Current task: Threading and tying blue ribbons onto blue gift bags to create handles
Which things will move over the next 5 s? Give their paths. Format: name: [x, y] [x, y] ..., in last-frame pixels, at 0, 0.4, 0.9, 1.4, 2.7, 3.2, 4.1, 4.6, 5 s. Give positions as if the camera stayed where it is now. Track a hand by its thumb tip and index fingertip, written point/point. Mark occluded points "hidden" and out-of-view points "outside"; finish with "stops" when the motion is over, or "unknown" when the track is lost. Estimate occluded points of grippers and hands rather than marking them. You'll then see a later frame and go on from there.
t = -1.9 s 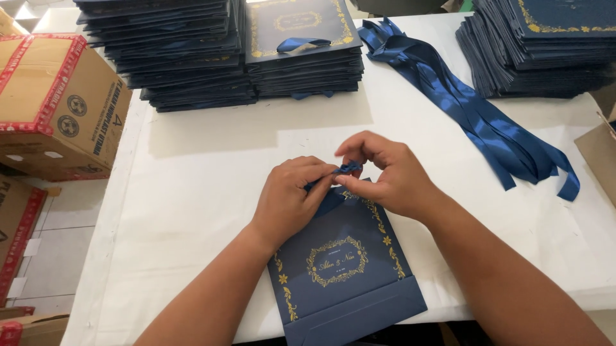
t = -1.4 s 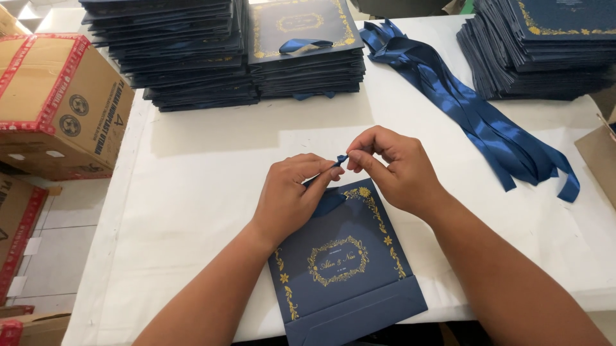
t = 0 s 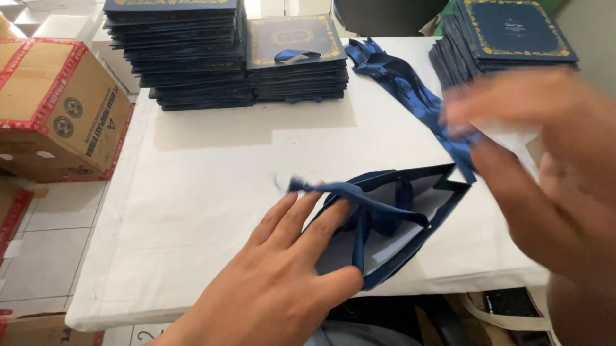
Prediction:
navy gift bag with gold border and ribbon handles: [385, 229] [390, 234] [398, 227] [374, 207] [290, 46] [294, 37] stops
navy Thank You gift bag: [515, 29] [515, 29] [515, 29] [515, 29] [515, 29] [521, 28] [318, 205] [324, 204] [326, 204]
blue satin ribbon: hidden hidden hidden hidden hidden hidden hidden [440, 111] [387, 128]
left hand: [327, 282]/[331, 284] [343, 286]/[336, 293] [348, 281]/[349, 281] [323, 207]/[332, 195] [316, 159]/[318, 129] [311, 159]/[312, 134] [343, 217]/[351, 167] [346, 222]/[359, 166] [351, 204]/[347, 140]
right hand: [484, 139]/[458, 113] [391, 323]/[373, 239] outside/[390, 266] [533, 179]/[477, 149] [259, 70]/[268, 39] [419, 28]/outside [374, 165]/[367, 155] [451, 103]/[454, 98] [347, 201]/[341, 191]

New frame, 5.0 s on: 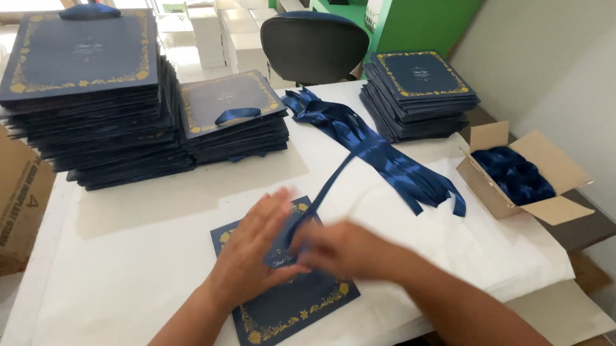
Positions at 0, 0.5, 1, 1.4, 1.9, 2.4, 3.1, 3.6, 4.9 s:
blue satin ribbon: [332, 181] [334, 212] [370, 227] [373, 233] [388, 245] [396, 250] [397, 251] [410, 254] [435, 264]
left hand: [310, 266]/[292, 206] [272, 233]/[261, 250] [273, 228]/[273, 239] [264, 217]/[258, 194] [270, 218]/[270, 216] [268, 221]/[270, 217] [270, 227]/[274, 221] [266, 228]/[270, 221] [267, 250]/[261, 211]
right hand: [305, 262]/[298, 252] [397, 190]/[406, 182] [262, 237]/[258, 206] [278, 214]/[277, 215] [274, 220]/[270, 213] [275, 226]/[278, 221] [283, 219]/[277, 218] [278, 222]/[272, 221] [288, 219]/[289, 218]

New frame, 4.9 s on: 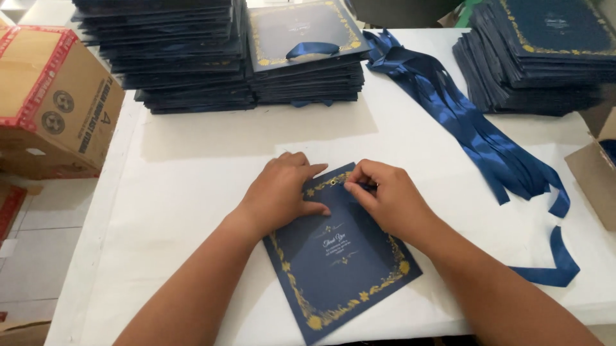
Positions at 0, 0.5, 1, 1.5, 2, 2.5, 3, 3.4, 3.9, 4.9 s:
navy Thank You gift bag: [339, 250] [338, 264] [342, 264] [342, 267] [340, 264] [339, 264] [342, 262] [350, 266] [352, 274] [352, 274]
blue satin ribbon: [529, 275] [500, 268] [491, 265] [499, 267] [351, 203] [416, 191] [312, 176] [253, 168] [316, 158] [321, 193]
left hand: [322, 212]/[322, 170] [314, 201]/[329, 198] [323, 207]/[333, 201] [322, 207]/[329, 205] [277, 157]/[279, 154] [338, 197]/[333, 179] [300, 144]/[300, 106] [173, 105]/[171, 87] [333, 177]/[344, 131] [320, 165]/[317, 140]
right hand: [350, 184]/[351, 183] [338, 200]/[343, 202] [337, 201]/[342, 203] [338, 209]/[344, 208] [335, 204]/[342, 195] [333, 188]/[317, 181] [325, 213]/[328, 176] [352, 221]/[351, 185] [316, 159]/[315, 169] [330, 158]/[324, 162]

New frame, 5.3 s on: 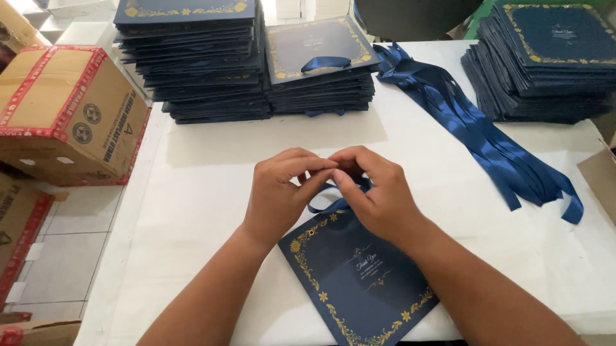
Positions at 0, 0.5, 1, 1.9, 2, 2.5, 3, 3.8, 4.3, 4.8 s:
navy Thank You gift bag: [364, 269] [364, 269] [364, 269] [364, 269] [364, 269] [364, 269] [387, 266] [384, 265] [384, 267] [376, 283]
blue satin ribbon: [332, 197] [331, 191] [334, 194] [334, 190] [333, 191] [457, 190] [453, 213] [454, 223] [451, 231] [365, 247]
left hand: [335, 169]/[337, 162] [328, 168]/[332, 159] [316, 170]/[327, 163] [325, 168]/[327, 166] [327, 167]/[330, 164] [316, 243]/[300, 227] [341, 219]/[341, 223] [329, 220]/[349, 230] [336, 214]/[342, 210] [305, 185]/[286, 200]
right hand: [334, 171]/[326, 163] [339, 160]/[336, 165] [337, 165]/[334, 171] [334, 166]/[336, 170] [332, 164]/[331, 165] [597, 112]/[592, 133] [355, 239]/[362, 244] [353, 236]/[361, 247] [336, 256]/[350, 241] [372, 157]/[376, 166]

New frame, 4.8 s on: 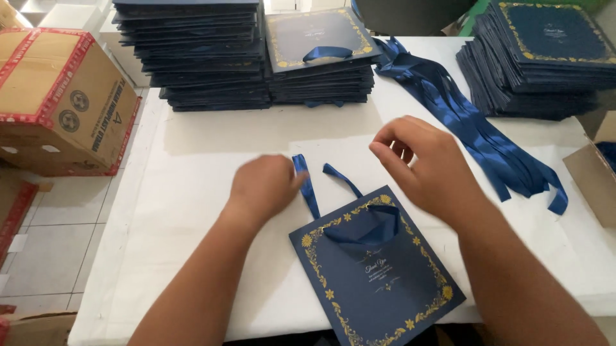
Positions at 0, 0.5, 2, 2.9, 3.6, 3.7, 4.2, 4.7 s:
navy Thank You gift bag: [376, 269] [357, 279] [349, 268] [354, 269] [357, 266] stops
blue satin ribbon: [364, 235] [344, 223] [336, 220] [335, 210] [328, 165] stops
left hand: [306, 174]/[286, 190] [302, 181]/[295, 181] [312, 176]/[301, 180] [306, 133]/[305, 132] [322, 129]/[318, 117] [320, 129]/[317, 122] [314, 123]/[315, 119] [316, 130]/[314, 127]
right hand: [376, 146]/[379, 155] [357, 168]/[362, 169] [355, 170]/[361, 178] [334, 136]/[328, 130] [322, 136]/[322, 135] [322, 137]/[325, 128] [318, 141]/[321, 142] [315, 141]/[315, 139]

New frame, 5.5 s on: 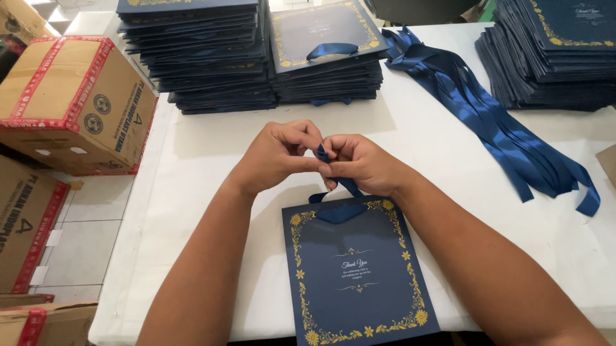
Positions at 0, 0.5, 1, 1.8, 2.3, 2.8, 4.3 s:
navy Thank You gift bag: [356, 271] [345, 250] [341, 217] [346, 221] [341, 234] [342, 231] [347, 220]
blue satin ribbon: [337, 185] [319, 156] [322, 147] [322, 143] [307, 164] [317, 162] [326, 153]
left hand: [335, 169]/[334, 151] [302, 109]/[295, 117] [307, 145]/[308, 100] [307, 143]/[304, 89] [311, 174]/[310, 103] [315, 149]/[291, 90] [324, 138]/[315, 87]
right hand: [319, 169]/[332, 162] [321, 146]/[323, 144] [323, 145]/[315, 141] [319, 145]/[329, 157] [315, 171]/[325, 172] [324, 155]/[327, 160] [330, 135]/[327, 126]

